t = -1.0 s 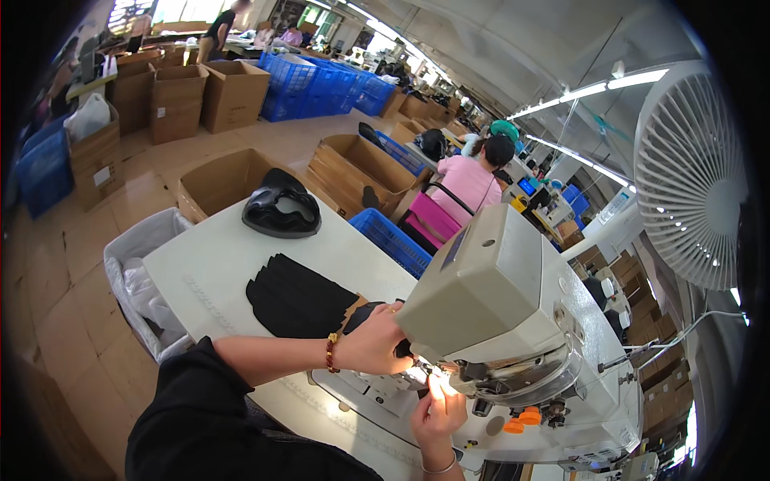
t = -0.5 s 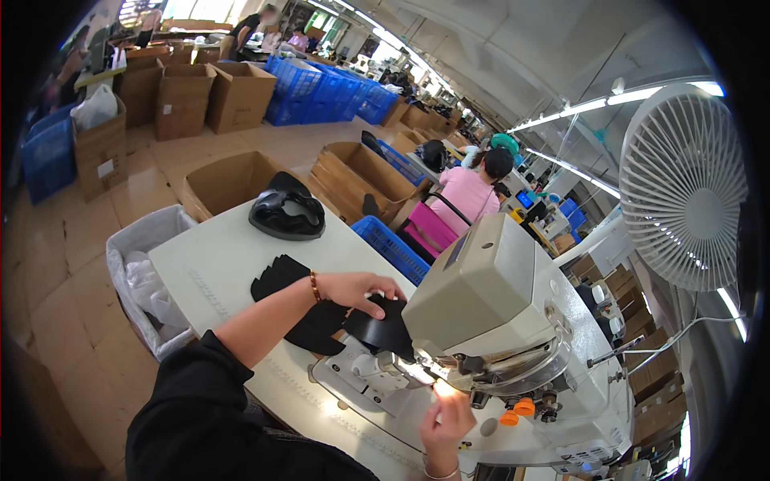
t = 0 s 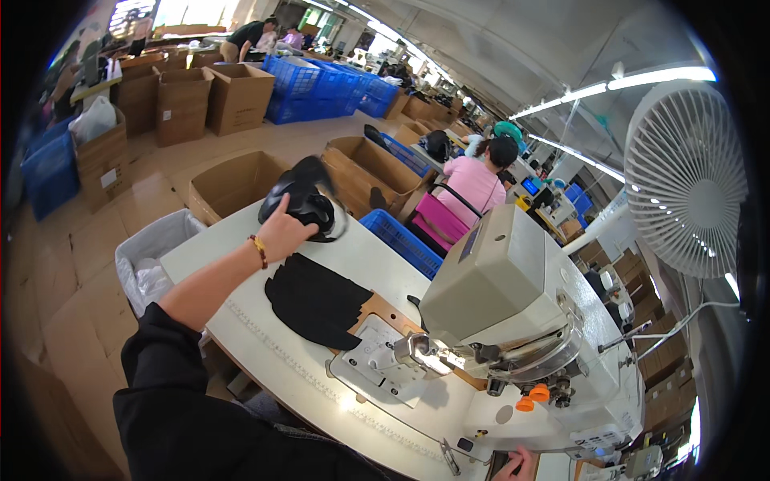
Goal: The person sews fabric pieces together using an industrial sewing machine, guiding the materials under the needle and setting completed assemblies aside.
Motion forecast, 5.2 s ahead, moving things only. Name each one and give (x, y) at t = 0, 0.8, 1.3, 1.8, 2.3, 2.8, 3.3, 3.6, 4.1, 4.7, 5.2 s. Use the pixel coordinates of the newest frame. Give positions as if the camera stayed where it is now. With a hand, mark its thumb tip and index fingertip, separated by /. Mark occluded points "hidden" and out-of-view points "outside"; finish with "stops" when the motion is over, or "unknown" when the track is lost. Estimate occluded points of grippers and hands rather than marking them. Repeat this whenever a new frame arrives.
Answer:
black sewn shoe upper: (301, 192) (298, 198) (300, 203) (295, 211) stops
black ring-shaped shoe upper: hidden hidden hidden hidden (407, 415) (406, 370) (404, 381) (409, 382) (412, 379) (404, 389) (411, 380)
curved black fabric panel: hidden hidden hidden hidden (329, 305) (327, 285) (408, 360) stops
left hand: (302, 238)/(307, 235) (289, 240)/(298, 210) (292, 244)/(298, 218) (325, 245)/(339, 207) (337, 358)/(353, 338) (379, 330)/(400, 315) (396, 377)/(414, 359) (386, 380)/(401, 366) (392, 373)/(401, 364) (397, 377)/(411, 362) (402, 376)/(413, 362)
right hand: (522, 455)/(521, 449) outside outside outside (452, 409)/(451, 396) (412, 381)/(412, 368) (405, 391)/(402, 379) (395, 398)/(395, 385) (397, 396)/(401, 383) (457, 395)/(445, 385) (400, 398)/(411, 382)

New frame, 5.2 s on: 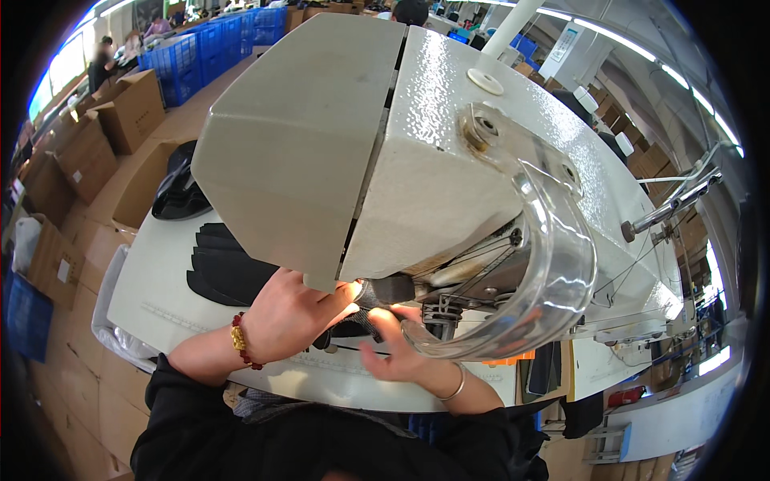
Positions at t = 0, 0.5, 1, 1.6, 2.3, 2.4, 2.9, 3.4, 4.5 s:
black ring-shaped shoe upper: (363, 315) (356, 310) (345, 316) (350, 328) (372, 330) (369, 330) (366, 331) (372, 321) (368, 317)
curved black fabric panel: (349, 301) (342, 303) (304, 312) (327, 304) (350, 302) (348, 302) (318, 353) (328, 348) (329, 329)
left hand: (346, 318)/(351, 296) (331, 315)/(343, 304) (303, 333)/(334, 314) (329, 337)/(348, 308) (357, 325)/(359, 300) (348, 324)/(355, 301) (317, 342)/(343, 336) (327, 346)/(345, 335) (333, 302)/(355, 292)
right hand: (365, 338)/(367, 316) (375, 328)/(365, 318) (371, 326)/(361, 313) (369, 342)/(360, 318) (360, 325)/(357, 328) (353, 336)/(355, 333) (361, 332)/(381, 352) (353, 340)/(364, 363) (367, 324)/(370, 358)

